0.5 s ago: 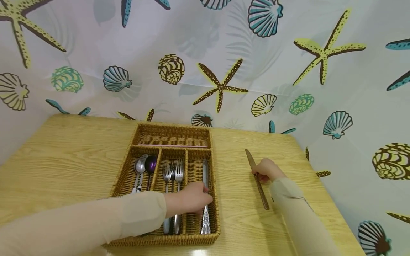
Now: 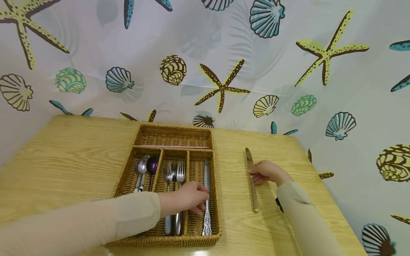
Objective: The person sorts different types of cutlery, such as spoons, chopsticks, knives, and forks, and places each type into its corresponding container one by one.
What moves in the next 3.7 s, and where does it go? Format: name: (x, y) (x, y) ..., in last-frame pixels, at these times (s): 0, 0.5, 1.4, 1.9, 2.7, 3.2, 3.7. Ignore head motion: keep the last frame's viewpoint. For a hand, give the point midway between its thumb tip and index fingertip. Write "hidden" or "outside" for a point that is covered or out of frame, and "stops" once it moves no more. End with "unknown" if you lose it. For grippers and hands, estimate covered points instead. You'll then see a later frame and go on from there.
copper-colored knife: (252, 179) (243, 176) (228, 175) (213, 179) (203, 193) (204, 196) hidden
left hand: (209, 192) (209, 187) (215, 190) (216, 193) (204, 201) (206, 197) unknown
right hand: (247, 170) (240, 166) (227, 164) (214, 166) (216, 156) (218, 155) unknown

